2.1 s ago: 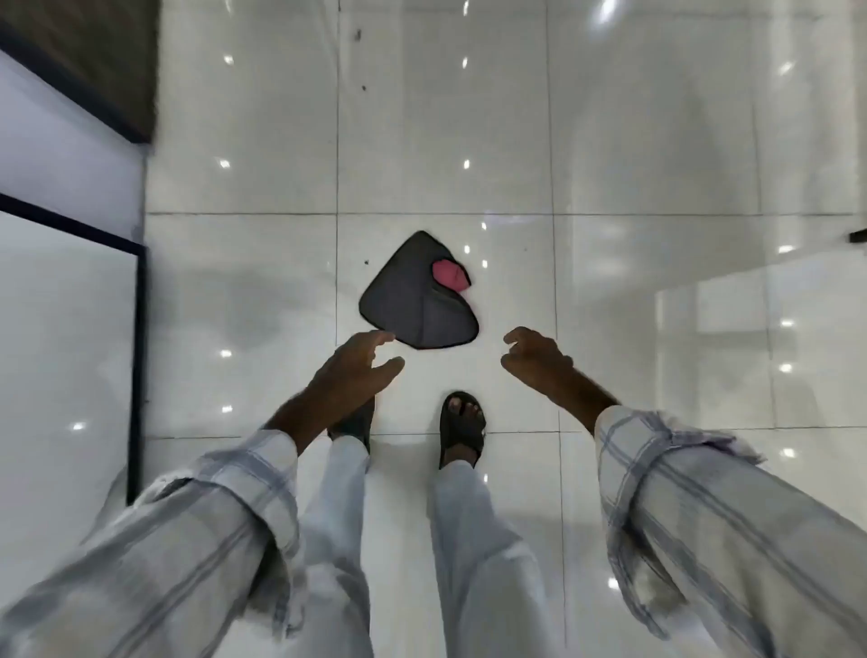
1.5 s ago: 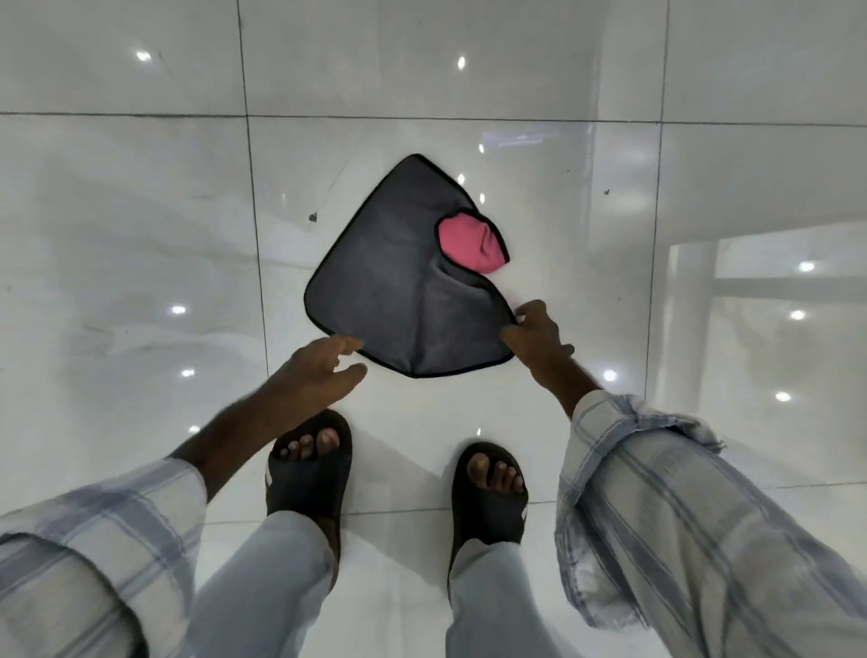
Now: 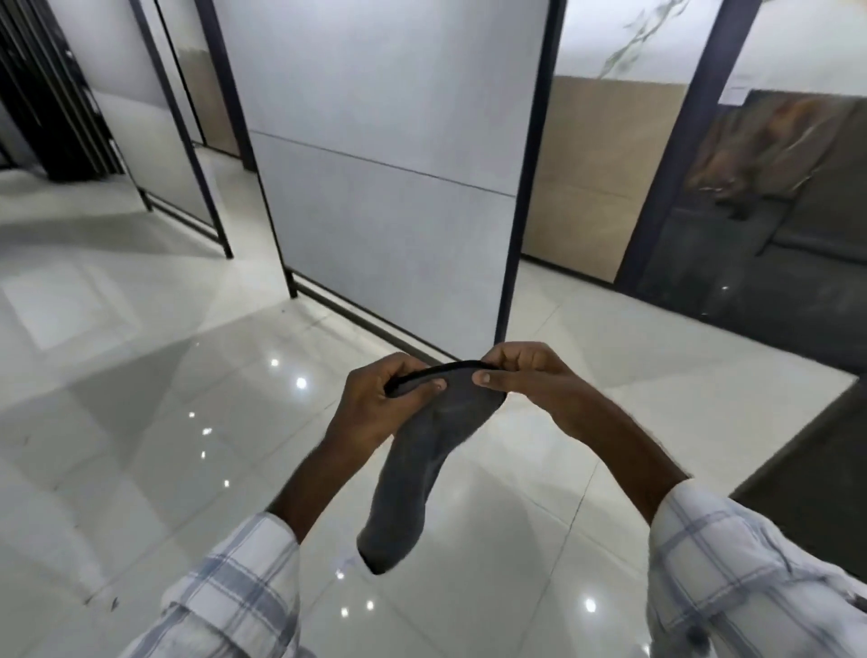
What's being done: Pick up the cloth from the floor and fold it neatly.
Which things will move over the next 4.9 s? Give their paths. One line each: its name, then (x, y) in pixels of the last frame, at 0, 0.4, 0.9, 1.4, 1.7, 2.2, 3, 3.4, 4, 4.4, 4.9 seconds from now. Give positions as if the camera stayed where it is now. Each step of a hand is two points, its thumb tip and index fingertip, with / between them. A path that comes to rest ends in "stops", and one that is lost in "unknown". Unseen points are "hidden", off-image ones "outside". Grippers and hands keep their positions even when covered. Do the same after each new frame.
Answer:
grey and pink microfiber cloth: (423, 448) (614, 407) (787, 365) (766, 385) (760, 397) (790, 443) (846, 467) outside (844, 506) (859, 470) (851, 464)
left hand: (441, 389)/(430, 394) (500, 390)/(489, 402) (594, 262)/(591, 270) (744, 276)/(742, 272) (772, 342)/(791, 296) (845, 338)/(812, 290) (773, 265)/(759, 250) outside/(849, 106) (732, 340)/(772, 398) (725, 343)/(752, 382) (773, 377)/(765, 379)
right hand: (476, 378)/(483, 380) (678, 291)/(677, 290) outside (781, 289)/(782, 292) (792, 312)/(779, 301) (837, 319)/(811, 308) outside (838, 421)/(846, 360) (866, 402)/(832, 390) outside outside

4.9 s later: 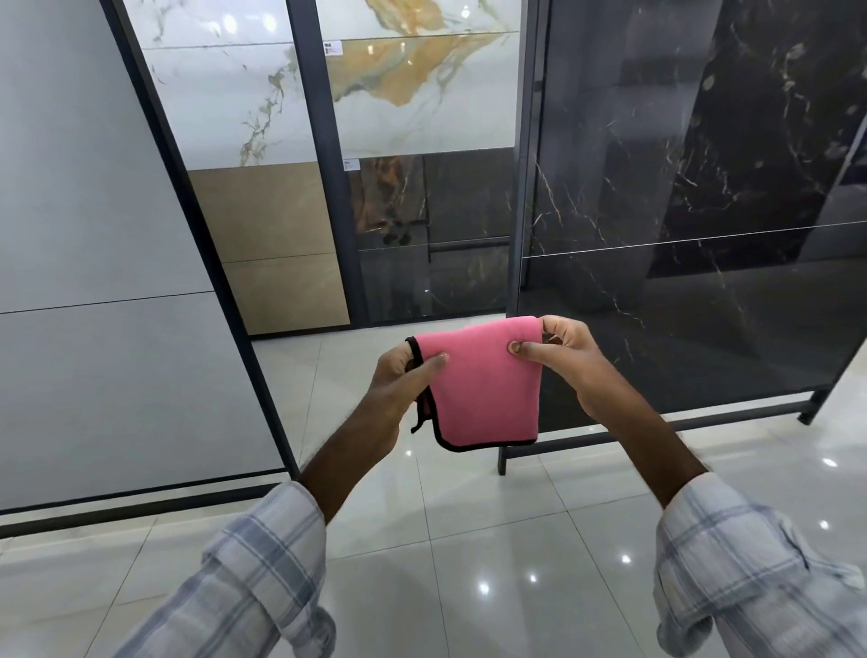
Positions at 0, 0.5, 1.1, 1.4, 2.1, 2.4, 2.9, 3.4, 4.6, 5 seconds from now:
grey and pink microfiber cloth: (482, 384) (484, 395) (483, 375) (491, 359) (474, 424) (457, 416) (447, 450) (484, 444) (548, 334) (556, 320)
left hand: (448, 350)/(447, 353) (435, 344)/(431, 339) (424, 296)/(433, 294) (409, 359)/(452, 373) (436, 385)/(450, 397) (462, 392)/(470, 404) (460, 384)/(443, 392) (453, 406)/(440, 418) (540, 164)/(558, 168) (566, 184)/(545, 183)
right hand: (499, 344)/(507, 340) (514, 341)/(517, 334) (505, 397)/(497, 361) (506, 372)/(505, 371) (501, 425)/(519, 389) (460, 425)/(467, 390) (500, 429)/(487, 387) (499, 359)/(500, 349) (558, 211)/(556, 213) (544, 218)/(529, 203)

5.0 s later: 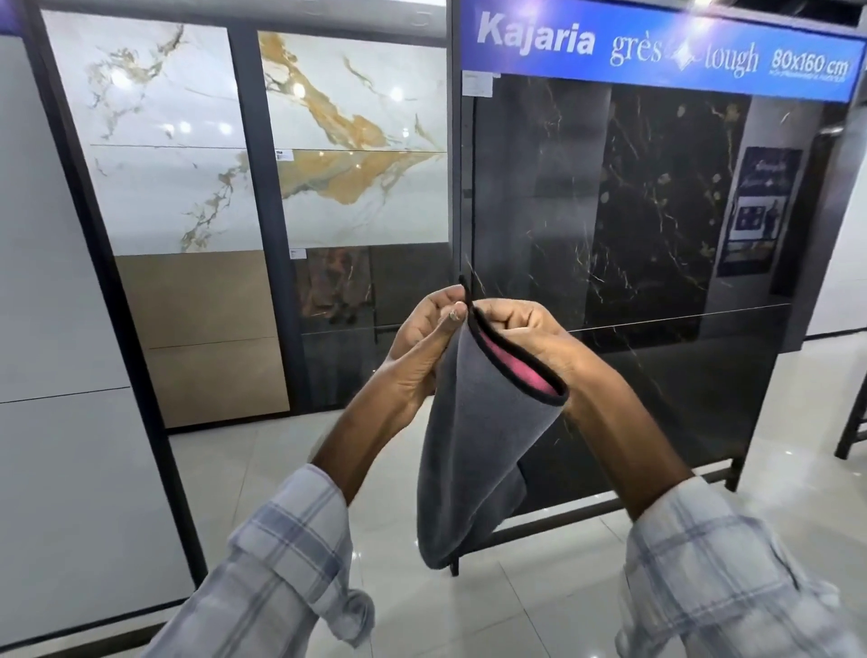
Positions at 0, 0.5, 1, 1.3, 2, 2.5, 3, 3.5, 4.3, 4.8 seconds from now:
grey and pink microfiber cloth: (481, 427) (494, 434) (449, 491) (459, 399) (457, 489) (457, 488) (411, 492) (390, 519) (499, 423) (590, 287)
left hand: (479, 307)/(465, 298) (460, 412)/(444, 391) (421, 393)/(420, 386) (410, 282)/(409, 294) (416, 447)/(424, 449) (428, 446)/(414, 429) (382, 426)/(374, 410) (361, 434)/(360, 422) (441, 415)/(477, 429) (578, 300)/(557, 296)
right hand: (464, 332)/(450, 320) (487, 340)/(496, 332) (498, 414)/(516, 410) (478, 397)/(472, 363) (478, 447)/(483, 435) (487, 455)/(486, 426) (461, 451)/(459, 440) (434, 512)/(442, 457) (525, 428)/(513, 429) (600, 319)/(600, 299)

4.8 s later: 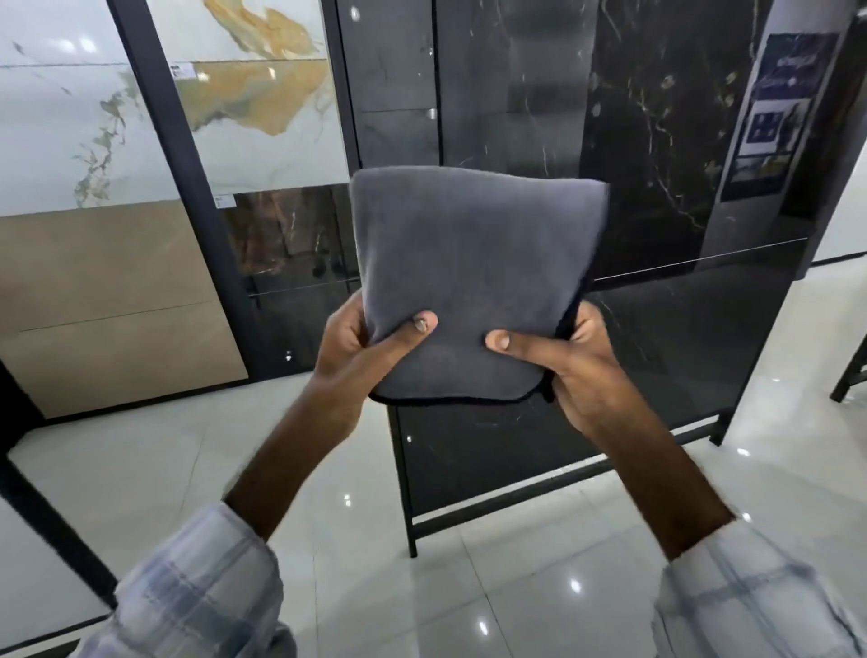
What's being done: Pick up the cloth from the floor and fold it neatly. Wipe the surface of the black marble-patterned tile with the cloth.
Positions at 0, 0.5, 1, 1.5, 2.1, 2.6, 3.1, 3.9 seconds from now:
grey and pink microfiber cloth: (474, 282) (447, 278) (434, 276) (419, 183) (395, 67) (377, 28) (367, 28) outside

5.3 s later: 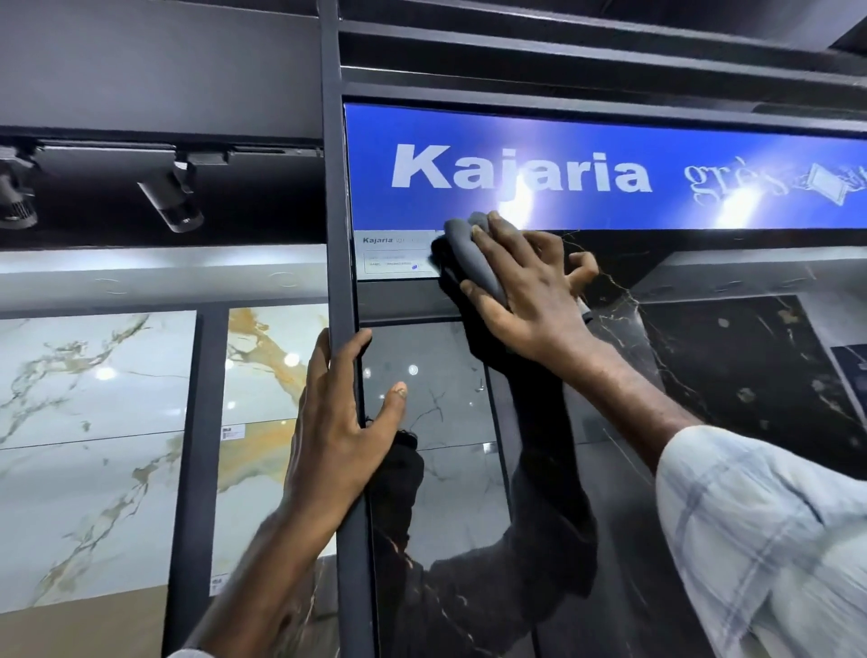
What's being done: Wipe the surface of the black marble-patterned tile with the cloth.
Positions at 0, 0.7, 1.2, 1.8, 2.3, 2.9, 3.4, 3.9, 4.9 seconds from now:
grey and pink microfiber cloth: (494, 269) (517, 280) (490, 302) (464, 321) (414, 317) (412, 457) (423, 571) (432, 647) outside
left hand: (401, 390)/(371, 327) (401, 394)/(372, 330) (399, 401)/(371, 335) (393, 492)/(353, 415) (390, 550)/(351, 462) (383, 644)/(356, 548) outside/(359, 614) outside/(360, 653) outside
right hand: (476, 281)/(486, 226) (488, 302)/(496, 248) (463, 329)/(471, 270) (436, 347)/(445, 286) (389, 341)/(399, 276) (388, 495)/(390, 418) (399, 589)/(396, 502) outside/(406, 591) outside

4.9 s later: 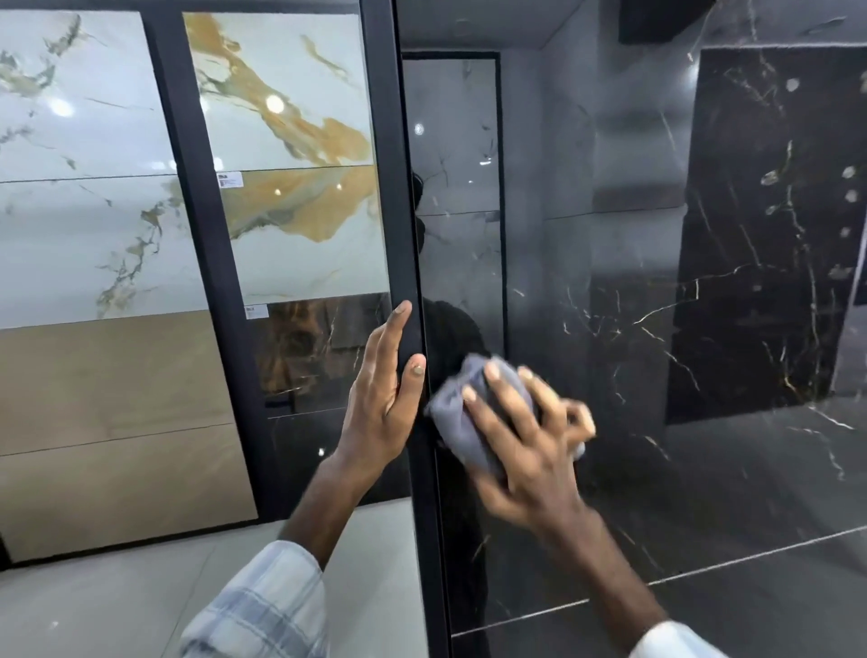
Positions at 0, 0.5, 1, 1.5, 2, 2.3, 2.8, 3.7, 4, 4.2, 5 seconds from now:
grey and pink microfiber cloth: (488, 414) (472, 460) (476, 425) (532, 492) (574, 471) (453, 555) (467, 590) (515, 560) (560, 536) (573, 523) (579, 463)
left hand: (416, 354)/(401, 302) (411, 352)/(399, 306) (409, 352)/(397, 303) (415, 393)/(409, 351) (425, 415)/(413, 372) (432, 424)/(416, 380) (443, 448)/(423, 407) (445, 452)/(427, 405) (463, 439)/(445, 375) (473, 441)/(462, 382) (465, 425)/(445, 377)
right hand: (472, 448)/(469, 383) (464, 470)/(452, 409) (467, 458)/(452, 397) (533, 509)/(540, 448) (545, 480)/(585, 444) (455, 576)/(468, 519) (442, 611)/(471, 560) (502, 571)/(555, 543) (521, 526)/(575, 507) (544, 521)/(589, 497) (534, 481)/(575, 431)

